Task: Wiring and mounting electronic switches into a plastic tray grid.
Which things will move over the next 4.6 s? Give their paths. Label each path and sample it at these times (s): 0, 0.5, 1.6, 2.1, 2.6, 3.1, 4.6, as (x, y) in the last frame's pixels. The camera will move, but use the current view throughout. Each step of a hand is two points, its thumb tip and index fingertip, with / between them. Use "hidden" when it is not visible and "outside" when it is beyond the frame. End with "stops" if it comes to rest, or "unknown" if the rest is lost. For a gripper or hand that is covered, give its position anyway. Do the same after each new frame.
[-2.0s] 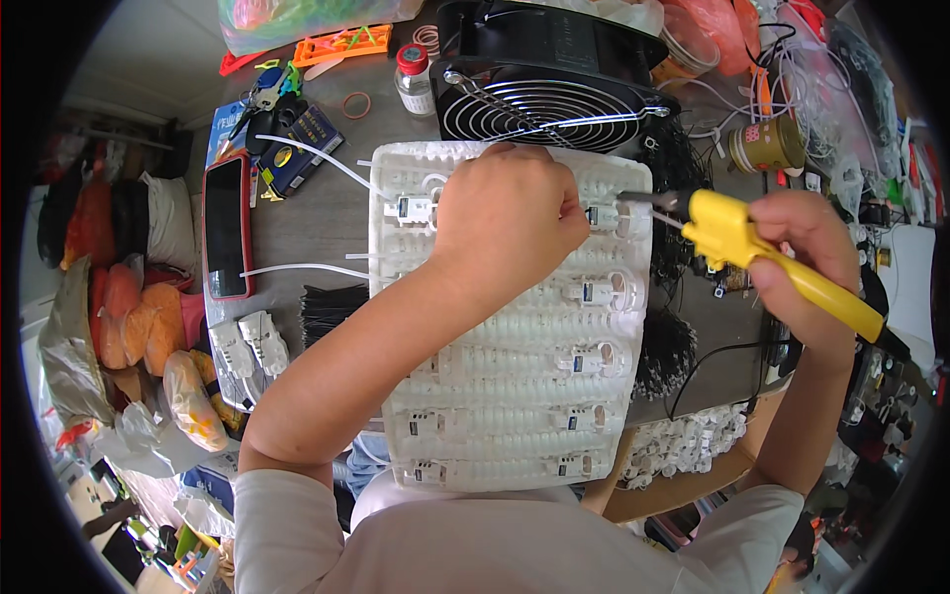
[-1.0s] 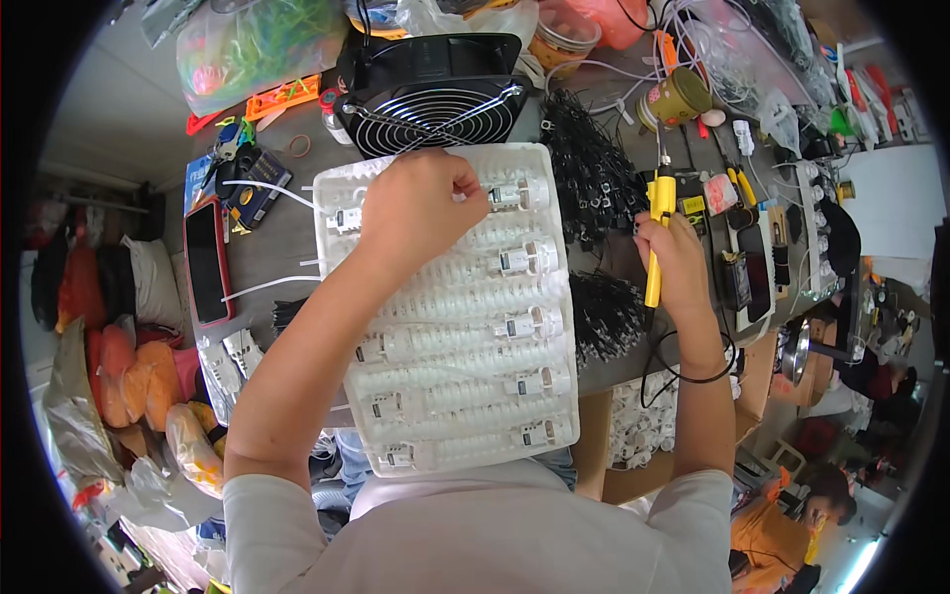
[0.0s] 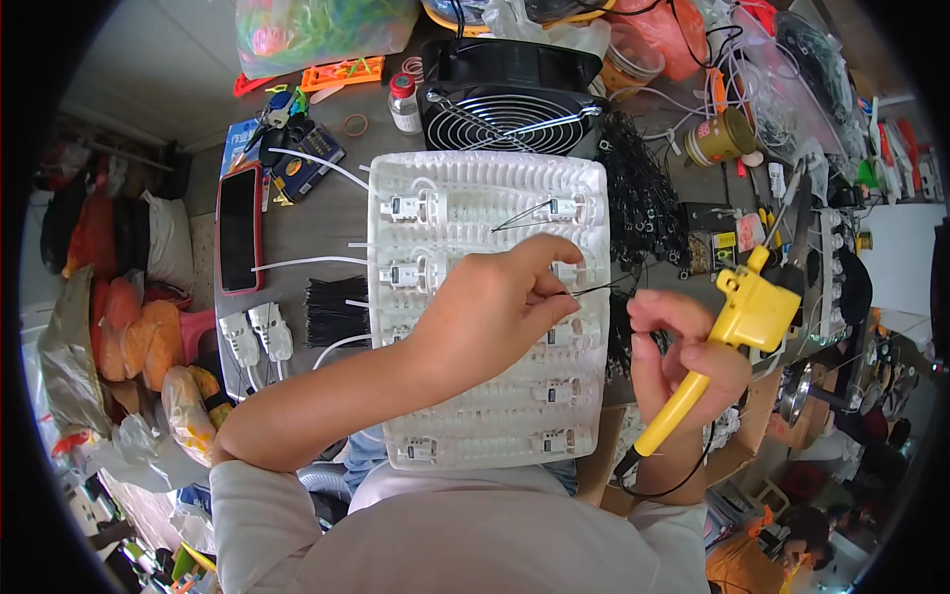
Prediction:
yellow soldering iron: (742, 324) (694, 260) (611, 212) (615, 211) (610, 212) (609, 209) (698, 253)
thin wire with small black switch: (600, 287) (591, 292) (555, 233) (558, 232) (554, 235) (556, 233) (566, 231)
left hand: (563, 306)/(564, 262) (558, 305)/(549, 250) (532, 237)/(535, 225) (532, 243)/(541, 227) (532, 239)/(540, 228) (531, 240)/(543, 227) (531, 216)/(529, 210)
right hand: (621, 341)/(672, 344) (604, 302)/(653, 287) (555, 242)/(585, 232) (561, 238)/(591, 231) (556, 240)/(586, 230) (558, 239)/(588, 226) (632, 301)/(655, 264)

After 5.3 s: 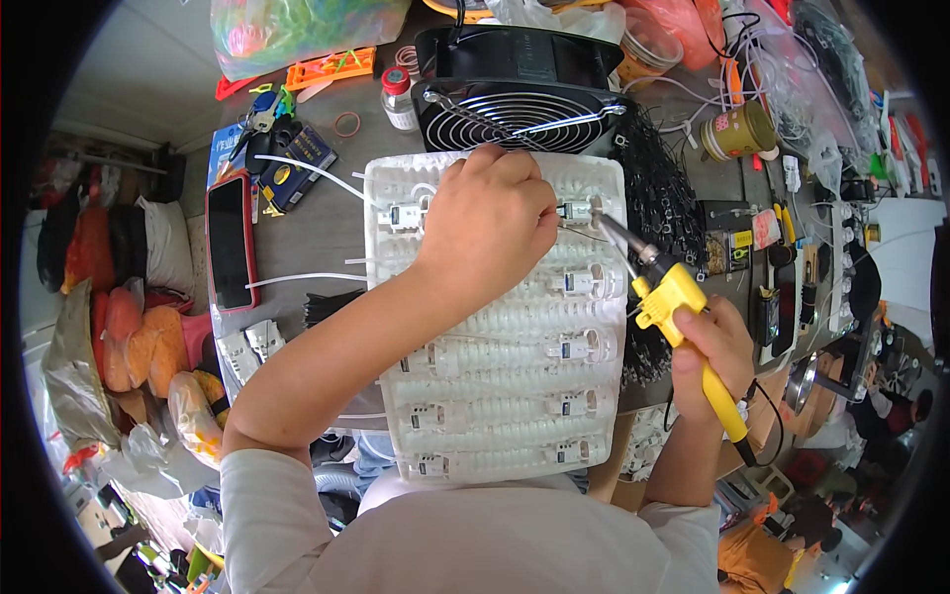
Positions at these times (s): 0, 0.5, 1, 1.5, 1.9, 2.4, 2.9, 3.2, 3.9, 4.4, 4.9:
yellow soldering iron: (683, 319) (650, 324) (644, 321) (641, 321) (708, 319) (806, 372) (724, 320) (721, 337) (732, 320) (743, 354) (739, 361)
thin wire with small black switch: (576, 232) (572, 227) (576, 229) (579, 231) (582, 233) (580, 232) (555, 224) stops
right hand: (662, 358)/(675, 311) (632, 349)/(658, 310) (627, 348)/(648, 320) (629, 345)/(647, 312) (691, 356)/(733, 316) (779, 395)/(789, 365) (695, 341)/(705, 336) (689, 354)/(700, 349) (702, 340)/(711, 334) (708, 366)/(724, 365) (695, 375)/(713, 377)

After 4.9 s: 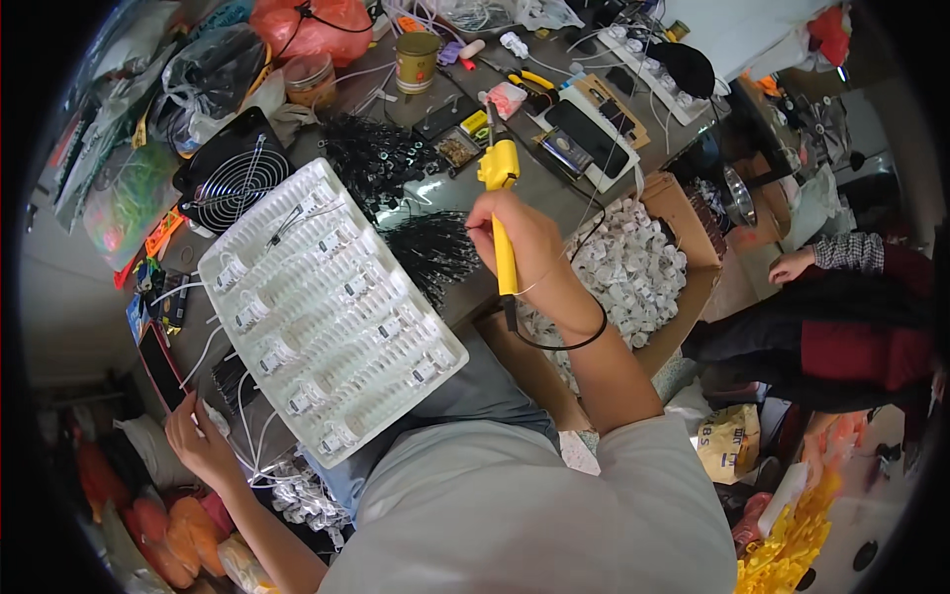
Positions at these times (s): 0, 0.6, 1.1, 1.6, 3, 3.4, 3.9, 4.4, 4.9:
yellow soldering iron: (499, 193) (354, 285) (342, 292) (365, 256) (429, 276) (365, 298) (334, 286) (359, 251) (365, 245)
short black wire: (465, 227) (310, 356) (320, 360) (340, 334) (351, 361) (339, 373) (323, 359) (338, 325) (344, 329)
short black wire: hidden (305, 361) (321, 347) (336, 333) (344, 361) (336, 373) (335, 349) (335, 325) (342, 330)
left hand: (195, 406)/(188, 394) (317, 364)/(317, 361) (320, 365)/(316, 365) (348, 357)/(346, 358) (347, 380)/(344, 383) (342, 383)/(336, 385) (334, 374)/(327, 374) (344, 348)/(340, 347) (347, 347)/(345, 343)
right hand: (477, 236)/(478, 222) (338, 365)/(340, 344) (337, 365)/(335, 336) (356, 343)/(350, 297) (396, 369)/(397, 321) (354, 387)/(345, 347) (325, 369)/(316, 332) (343, 336)/(343, 291) (344, 320)/(348, 280)

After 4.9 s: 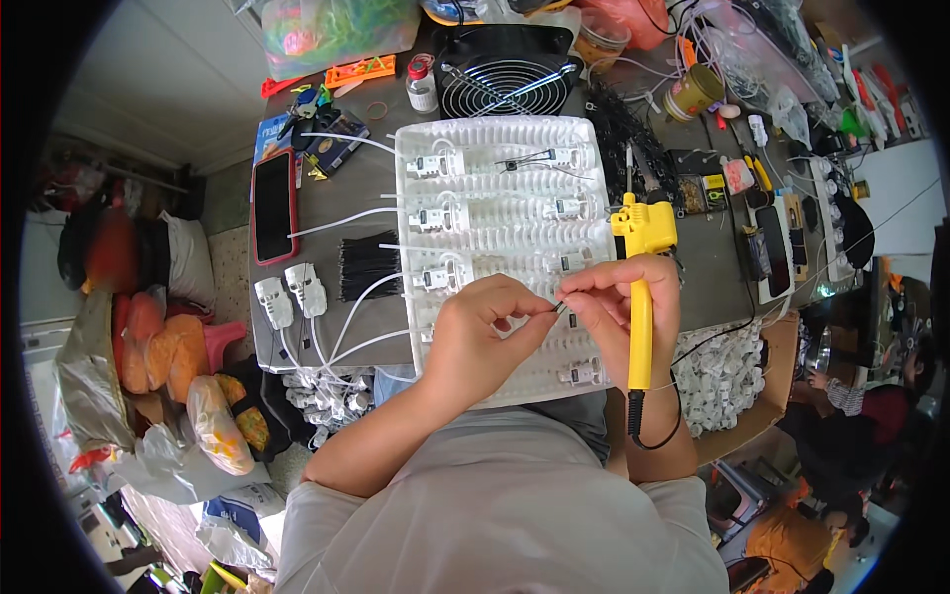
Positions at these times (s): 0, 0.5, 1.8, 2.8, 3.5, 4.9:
yellow soldering iron: (643, 252) (639, 254) (660, 268) (737, 199) (661, 207) (755, 218)
short black wire: (561, 304) (561, 304) (582, 303) hidden hidden hidden
short black wire: (558, 304) (558, 304) (578, 302) hidden hidden hidden
left hand: (544, 319)/(543, 314) (546, 318)/(545, 311) (568, 314)/(567, 299) (536, 207)/(531, 212) stops
right hand: (569, 298)/(609, 271) (571, 301)/(615, 264) (588, 311)/(617, 286) (772, 216)/(738, 195) (659, 219)/(653, 188) (763, 240)/(769, 188)

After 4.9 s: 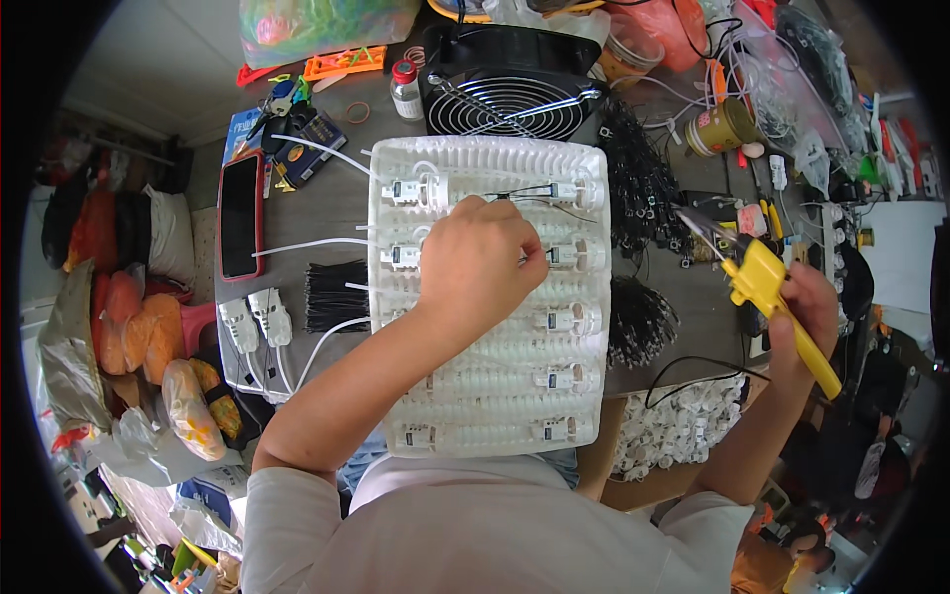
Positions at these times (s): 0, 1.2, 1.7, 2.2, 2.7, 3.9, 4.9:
yellow soldering iron: (769, 297) (699, 237) (694, 345) (655, 389) (672, 363) (651, 264) (642, 249)
thin wire with small black switch: hidden hidden (620, 360) (592, 376) (590, 387) (568, 293) (568, 272)
left hand: (527, 252)/(520, 259) (523, 309)/(518, 302) (605, 361)/(617, 340) (561, 367)/(571, 358) (567, 389)/(578, 361) (526, 267)/(530, 255) (545, 285)/(547, 272)
right hand: (772, 326)/(790, 265) (673, 257)/(685, 239) (620, 376)/(658, 357) (584, 420)/(615, 420) (599, 395)/(632, 394) (587, 292)/(610, 281) (572, 277)/(601, 258)

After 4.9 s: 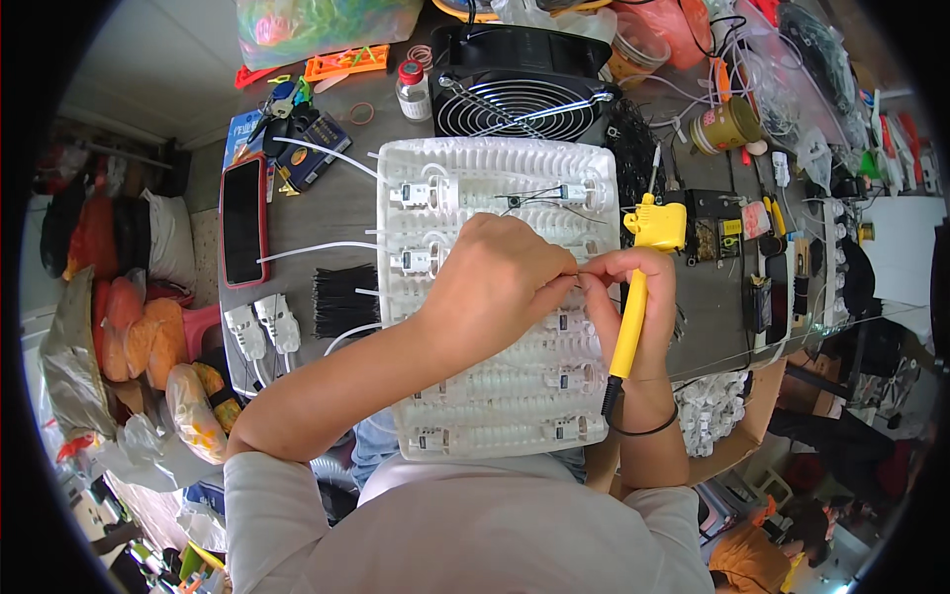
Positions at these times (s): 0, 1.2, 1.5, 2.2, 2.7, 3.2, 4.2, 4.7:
yellow soldering iron: (652, 249) (697, 288) (698, 310) (643, 357) (637, 356) (635, 354) (710, 292) (744, 303)
left hand: (556, 287)/(558, 273) (542, 263)/(537, 262) (541, 263)/(535, 261) (541, 265)/(536, 263) (541, 265)/(536, 263) (541, 265)/(536, 263) (530, 267)/(523, 254) (331, 320)/(331, 311)
right hand: (583, 278)/(612, 259) (680, 374)/(674, 283) (710, 400)/(692, 300) (625, 385)/(650, 347) (624, 385)/(644, 352) (621, 383)/(641, 350) (688, 312)/(694, 303) (713, 324)/(720, 310)

